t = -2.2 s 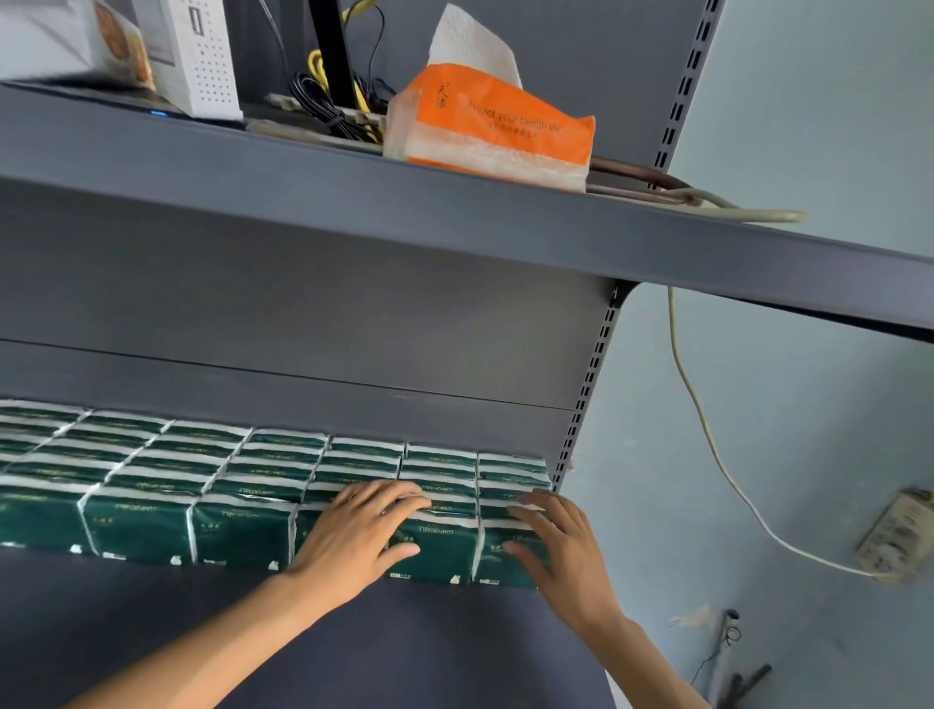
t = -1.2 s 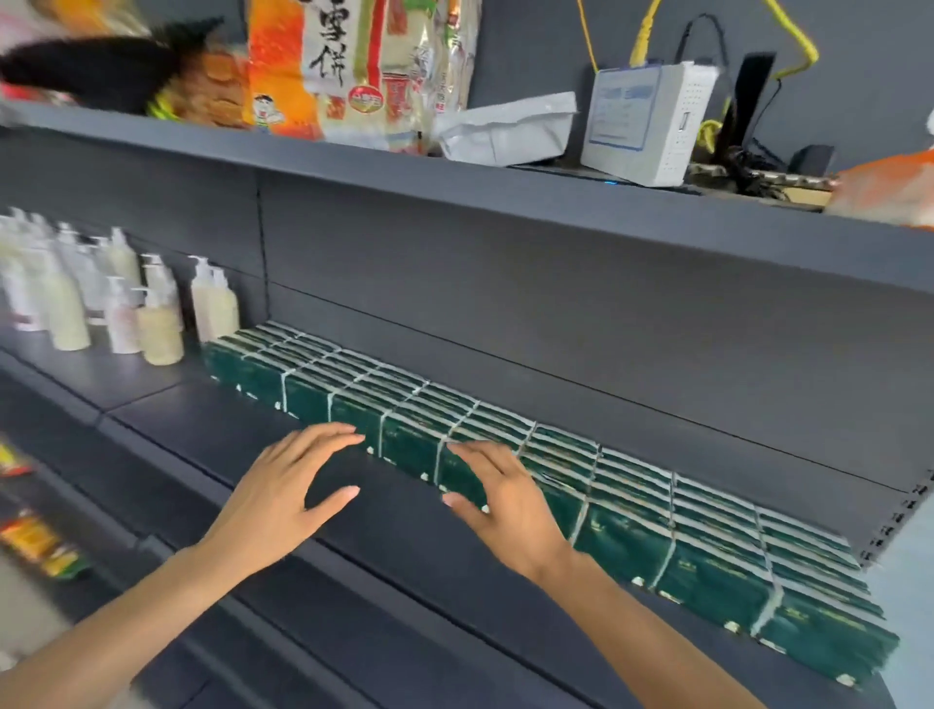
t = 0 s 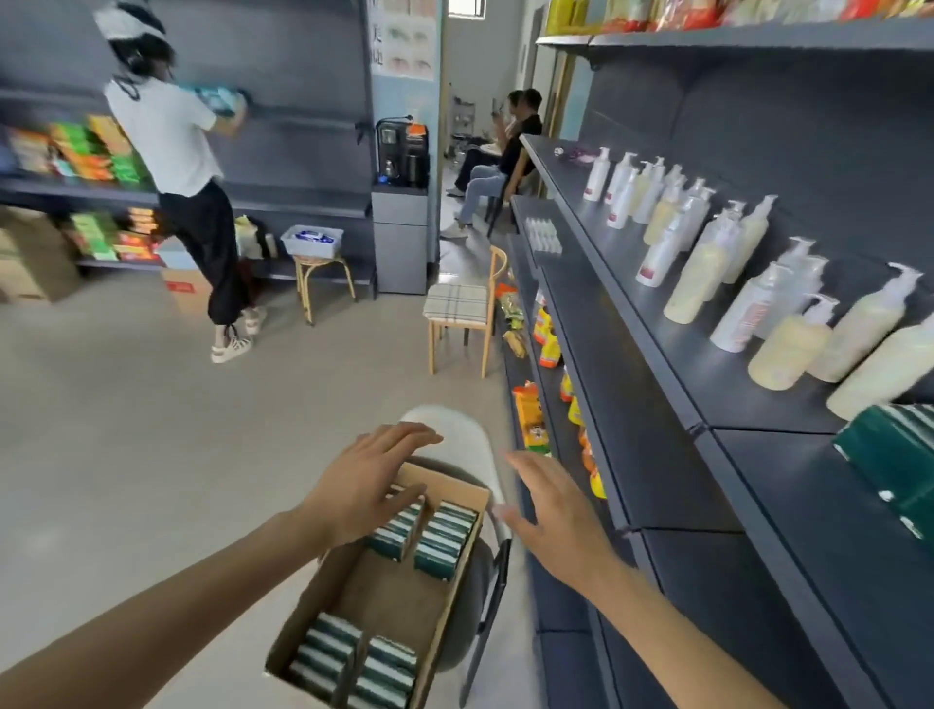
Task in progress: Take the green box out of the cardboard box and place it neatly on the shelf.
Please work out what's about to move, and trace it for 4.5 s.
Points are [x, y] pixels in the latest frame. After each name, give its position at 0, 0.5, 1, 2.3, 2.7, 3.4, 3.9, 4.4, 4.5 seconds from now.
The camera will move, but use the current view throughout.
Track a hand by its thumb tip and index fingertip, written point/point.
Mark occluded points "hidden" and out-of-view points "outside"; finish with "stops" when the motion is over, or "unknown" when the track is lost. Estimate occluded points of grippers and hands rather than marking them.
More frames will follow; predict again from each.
green box with white top: [385, 547] [385, 547] [385, 547] [396, 527] [422, 484] [657, 472] [879, 510] [901, 468] [887, 456]
green box with white top: [433, 564] [433, 564] [433, 564] [432, 549] [473, 502] [745, 547] outside outside outside
left hand: [426, 481]/[437, 438] [377, 499]/[386, 482] [373, 546]/[389, 516] [385, 531]/[396, 515] [409, 481]/[428, 468] [634, 456]/[674, 443] [864, 484]/[913, 476] [893, 445]/outside [879, 435]/[922, 437]
right hand: [498, 501]/[501, 449] [433, 515]/[433, 480] [411, 558]/[419, 535] [432, 554]/[439, 542] [476, 503]/[484, 485] [779, 551]/[785, 517] outside outside outside

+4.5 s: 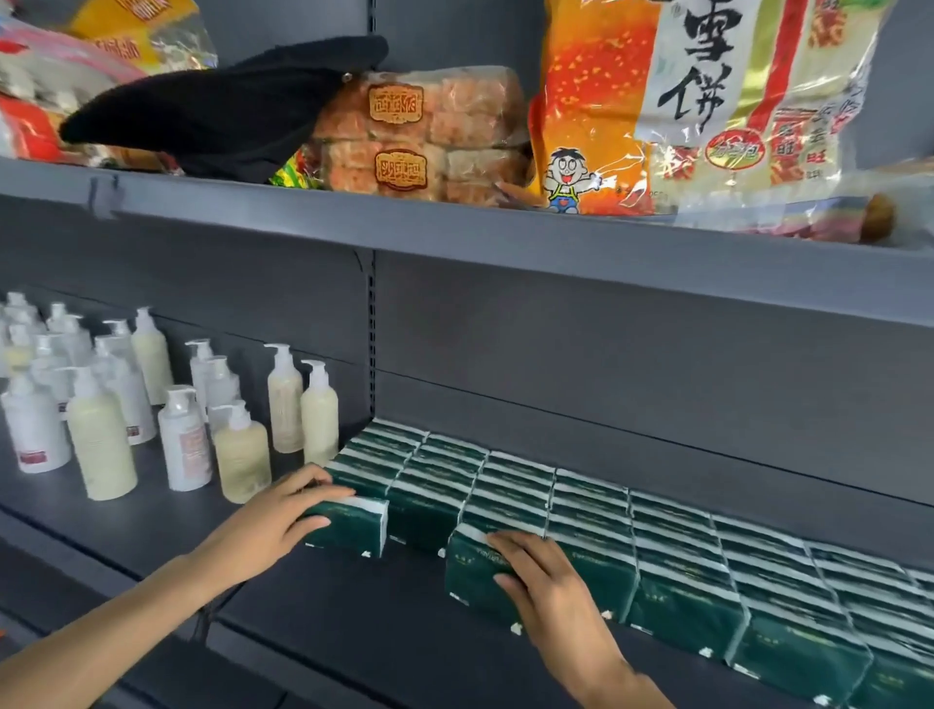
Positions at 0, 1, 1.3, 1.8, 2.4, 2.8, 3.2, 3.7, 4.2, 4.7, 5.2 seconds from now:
green box with white top: [485, 576] [417, 538] [419, 538] [405, 523] [408, 531] stops
left hand: [329, 515]/[353, 490] [330, 501]/[348, 478] [331, 503]/[351, 484] [334, 506]/[349, 486] [339, 498]/[352, 484] [343, 503]/[352, 475] [336, 519]/[341, 468] outside/[186, 623] outside outside outside
right hand: [502, 572]/[491, 535] [426, 541]/[423, 505] [427, 542]/[423, 507] [413, 522]/[408, 494] [413, 535]/[414, 501] [413, 535]/[418, 501] [417, 520]/[418, 482] [310, 654]/[298, 578] outside outside outside

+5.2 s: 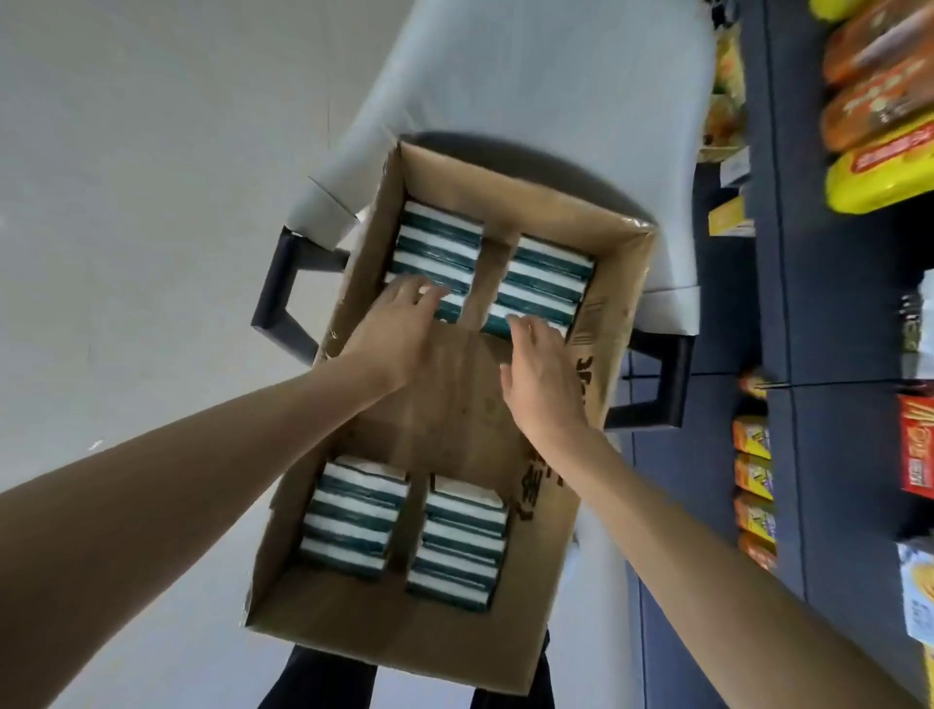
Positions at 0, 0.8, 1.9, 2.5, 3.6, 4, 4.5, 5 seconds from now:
green box with white top: [428, 304] [430, 325] hidden hidden hidden hidden hidden hidden
green box with white top: [520, 325] [508, 342] hidden hidden hidden hidden hidden hidden
right hand: [507, 365]/[514, 320] [539, 358]/[537, 335] unknown

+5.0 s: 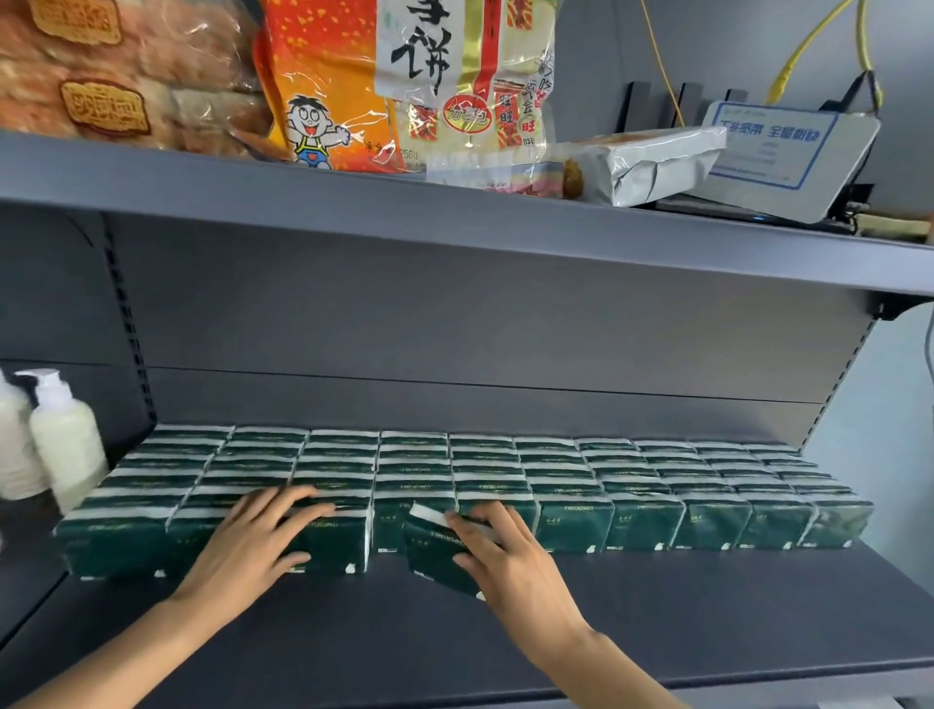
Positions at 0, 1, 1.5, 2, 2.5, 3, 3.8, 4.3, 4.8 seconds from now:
green box with white top: [444, 551] [402, 536] [405, 537] stops
left hand: [303, 574]/[324, 510] [310, 563]/[325, 510] [309, 565]/[324, 511] [321, 535]/[327, 496] [245, 675]/[231, 599] outside unknown
right hand: [459, 557]/[449, 516] [421, 538]/[405, 509] [424, 551]/[412, 508] [419, 559]/[415, 504] [377, 587]/[360, 528] outside unknown

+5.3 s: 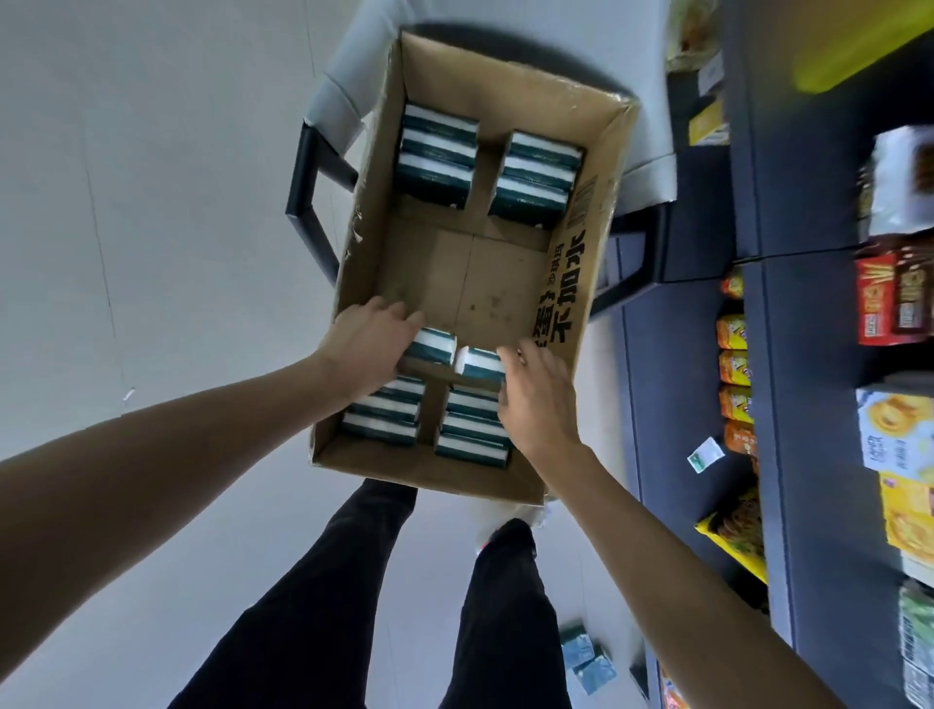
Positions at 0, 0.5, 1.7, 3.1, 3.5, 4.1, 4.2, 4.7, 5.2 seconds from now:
green box with white top: [423, 345] [674, 333] hidden hidden hidden hidden hidden hidden hidden
green box with white top: [487, 365] [898, 388] hidden hidden hidden hidden hidden hidden hidden
left hand: [395, 353]/[414, 322] [568, 331]/[709, 259] unknown
right hand: [504, 394]/[503, 357] outside unknown

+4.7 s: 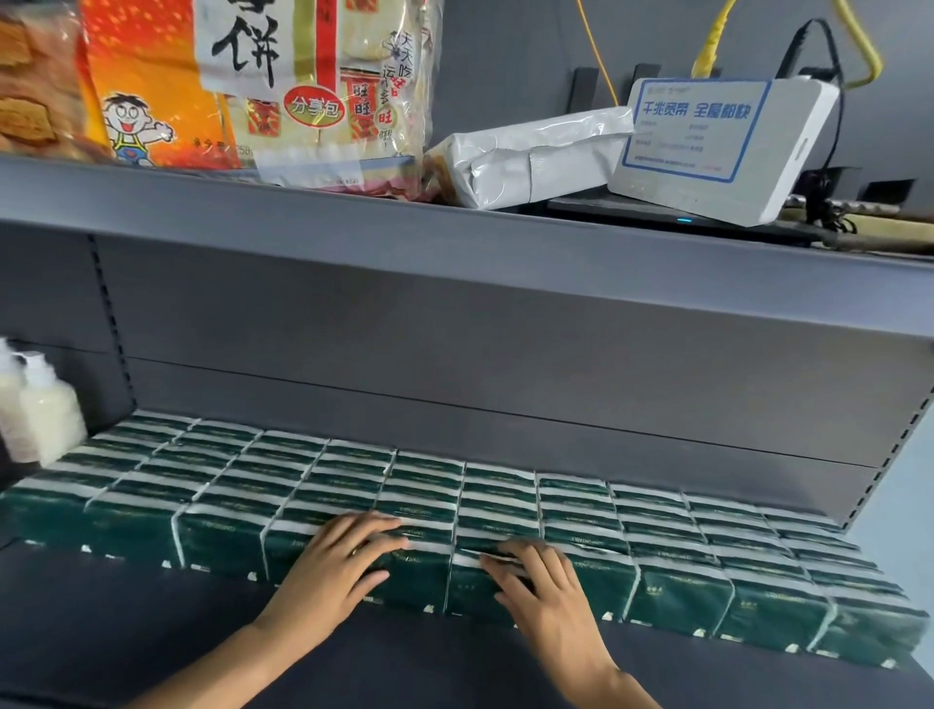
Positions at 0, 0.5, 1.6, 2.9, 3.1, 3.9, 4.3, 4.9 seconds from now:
left hand: [387, 573]/[402, 545] [391, 568]/[405, 519] outside unknown
right hand: [505, 592]/[490, 560] [503, 572]/[493, 550] outside outside outside outside outside outside

